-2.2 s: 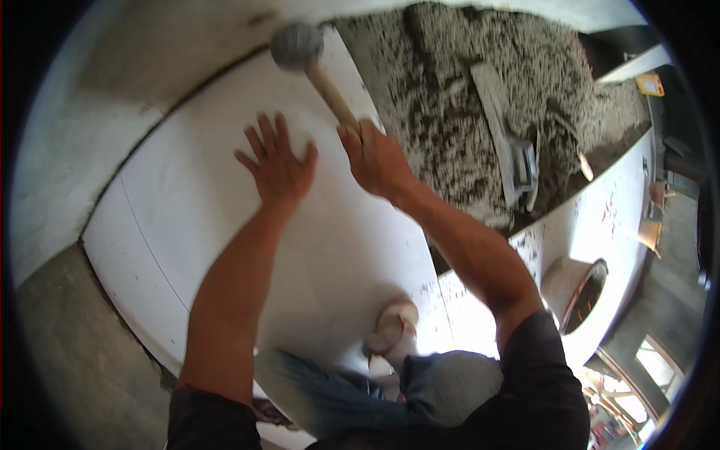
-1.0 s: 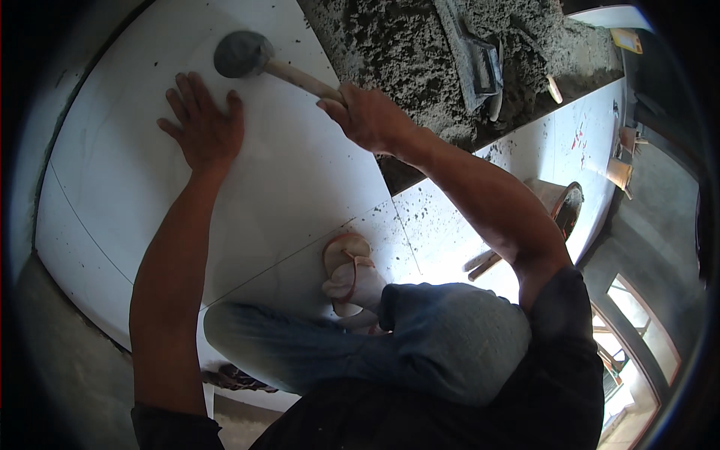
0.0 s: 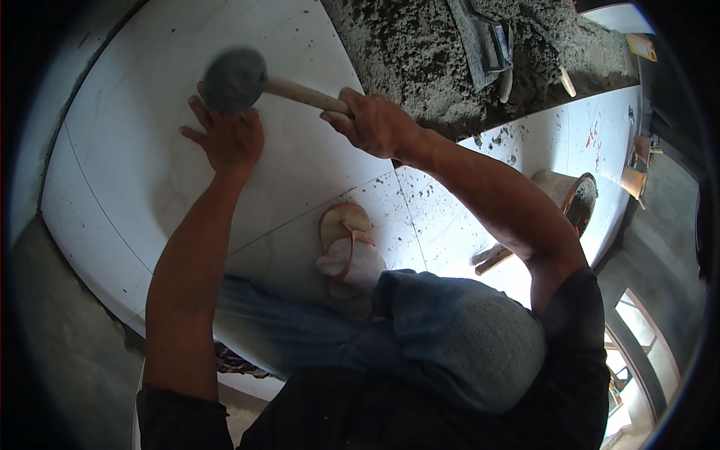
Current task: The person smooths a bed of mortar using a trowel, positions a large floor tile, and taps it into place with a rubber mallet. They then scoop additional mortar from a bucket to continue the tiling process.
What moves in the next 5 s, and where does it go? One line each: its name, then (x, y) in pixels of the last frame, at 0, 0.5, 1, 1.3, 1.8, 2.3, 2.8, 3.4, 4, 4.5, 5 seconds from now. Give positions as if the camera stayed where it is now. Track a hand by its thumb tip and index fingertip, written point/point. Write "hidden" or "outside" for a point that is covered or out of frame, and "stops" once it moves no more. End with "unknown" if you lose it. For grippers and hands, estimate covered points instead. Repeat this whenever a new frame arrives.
rubber mallet with wooden handle: (276, 87) (273, 93) (291, 103) (297, 97) (263, 96) (276, 109) (290, 96) (335, 78) (327, 71) (313, 85) (303, 114)
left hand: (245, 112)/(220, 89) (248, 110)/(221, 85) (254, 113)/(225, 85) (244, 112)/(213, 89) (235, 122)/(210, 98) (237, 120)/(218, 95) (241, 117)/(216, 93) (256, 109)/(225, 90) (242, 114)/(214, 92) (252, 131)/(222, 107) (282, 160)/(256, 140)
right hand: (325, 119)/(350, 114) (329, 123)/(352, 117) (333, 127)/(355, 123) (345, 127)/(365, 122) (334, 123)/(356, 114) (338, 130)/(361, 124) (350, 123)/(363, 111) (374, 98)/(384, 92) (365, 102)/(384, 95) (365, 115)/(385, 106) (362, 141)/(379, 128)

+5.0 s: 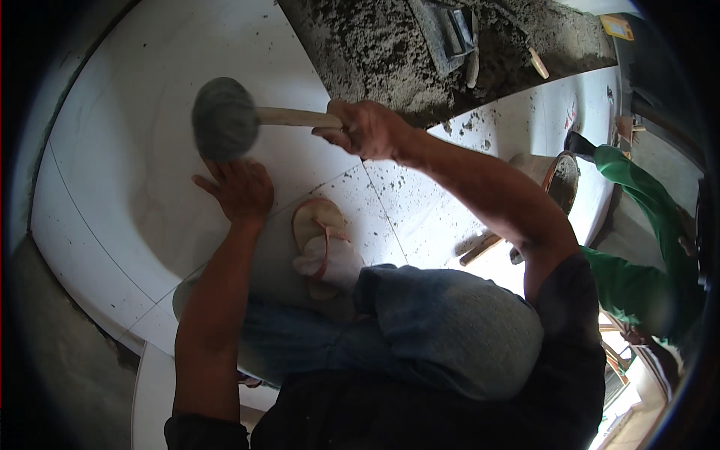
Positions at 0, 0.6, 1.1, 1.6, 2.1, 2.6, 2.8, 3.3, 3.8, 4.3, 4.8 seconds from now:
rubber mallet with wooden handle: (266, 116) (245, 132) (261, 133) (242, 121) (229, 119) (238, 95) (227, 87) (201, 43) outside outside outside
left hand: (251, 165)/(225, 147) (248, 165)/(229, 158) (249, 167)/(224, 147) (248, 167)/(219, 146) (247, 166)/(219, 143) (248, 163)/(218, 141) (252, 154)/(216, 128) (223, 116)/(186, 92) (199, 81)/(165, 62) unknown
right hand: (324, 137)/(341, 122) (311, 149)/(330, 133) (316, 147)/(338, 132) (299, 138)/(320, 122) (299, 137)/(321, 125) (287, 116)/(312, 107) (280, 107)/(305, 96) (247, 70)/(274, 63) (264, 25)/(278, 25) (270, 6)/(288, 12) (271, 14)/(292, 21)

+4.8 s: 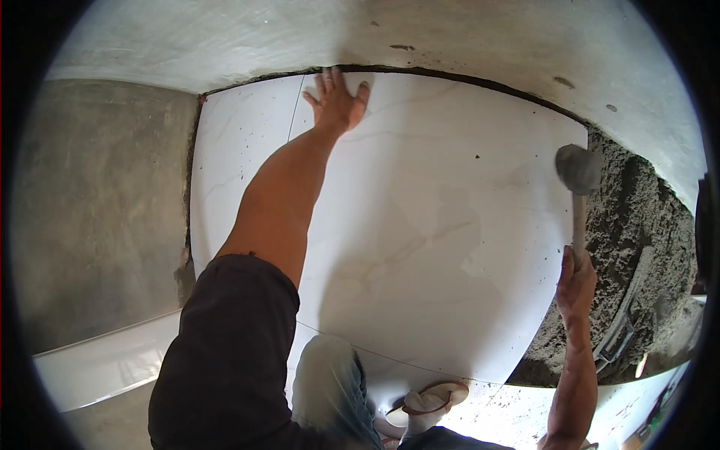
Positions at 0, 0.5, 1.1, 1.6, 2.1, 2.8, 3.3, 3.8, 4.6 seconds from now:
rubber mallet with wooden handle: (579, 202) (562, 212) (574, 194) (563, 206) (585, 198) (570, 218) (556, 234) (539, 280) (479, 274)
left hand: (364, 82)/(332, 64) (454, 144)/(429, 108) (503, 174)/(489, 129) (335, 89)/(305, 76) (443, 264)/(435, 225) (534, 151)/(539, 121) (507, 348)/(525, 325) (487, 359)/(508, 344) unknown
right hand: (565, 246)/(565, 255) (570, 257)/(564, 264) (570, 236)/(567, 244) (560, 255)/(562, 261) (567, 243)/(566, 252) (582, 262)/(576, 269) (551, 292)/(553, 295) (535, 332)/(535, 330) (491, 316)/(500, 313)

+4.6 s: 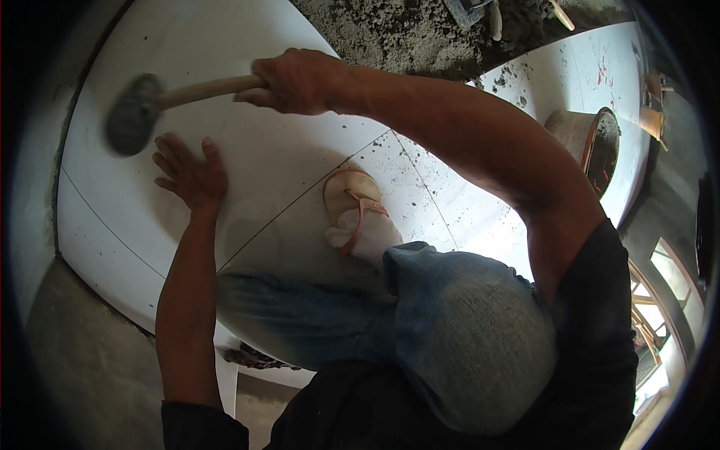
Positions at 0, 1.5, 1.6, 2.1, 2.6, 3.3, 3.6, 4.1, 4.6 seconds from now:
rubber mallet with wooden handle: (175, 99) (235, 44) (232, 48) (223, 54) (291, 49) (494, 181) (504, 183) (510, 177) (510, 177)
large white floor tile with ribbed beige back: (214, 129) (214, 129) (214, 129) (214, 129) (214, 129) (214, 129) (214, 129) (214, 129) (187, 115)
right hand: (238, 101)/(271, 89) (276, 65)/(298, 57) (278, 63)/(304, 56) (267, 64)/(296, 61) (326, 68)/(356, 63) (489, 213)/(488, 238) (496, 208)/(501, 222) (360, 105)/(373, 90) (357, 58)/(374, 72)

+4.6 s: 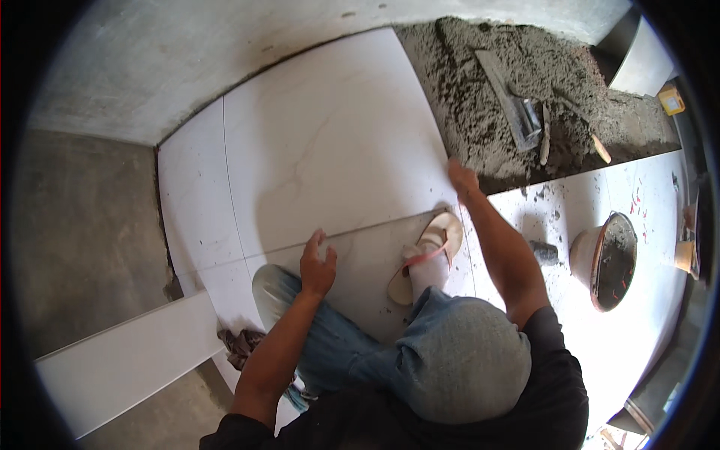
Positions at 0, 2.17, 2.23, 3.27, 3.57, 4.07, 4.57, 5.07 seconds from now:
large white floor tile with ribbed beige back: (332, 141) hidden (305, 38) (316, 117) (324, 135) stops
left hand: (334, 248)/(320, 229) (191, 121)/(193, 118) (189, 119)/(186, 120) (139, 120)/(162, 124) (194, 128)/(204, 150) (207, 131)/(214, 153) (225, 131)/(227, 149) (231, 142)/(227, 151)

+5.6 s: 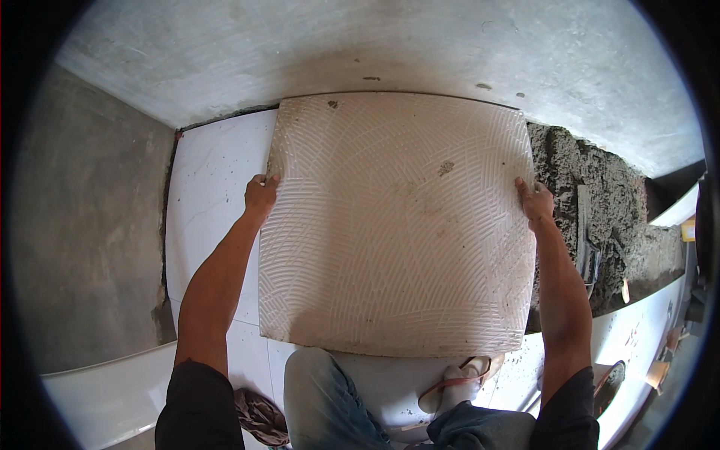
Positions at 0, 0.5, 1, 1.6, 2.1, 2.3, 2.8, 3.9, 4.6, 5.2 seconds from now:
large white floor tile with ribbed beige back: (396, 223) (397, 224) (403, 228) (412, 229) stops
long rectangular flat trowel: (586, 243) (586, 243) (586, 243) (586, 243) (586, 243) (586, 243) (586, 243) (586, 243) (618, 256) (602, 248)
left hand: (278, 176)/(268, 178) (280, 179)/(268, 182) (275, 182)/(268, 188) outside unknown
right hand: (515, 178)/(534, 184) (505, 177)/(525, 184) (503, 177)/(516, 202) (528, 282)/(535, 272) (551, 412)/(559, 407) (579, 404)/(578, 402) (583, 339)/(587, 336) (612, 288)/(618, 277) (611, 287)/(617, 280) (615, 276)/(612, 277)

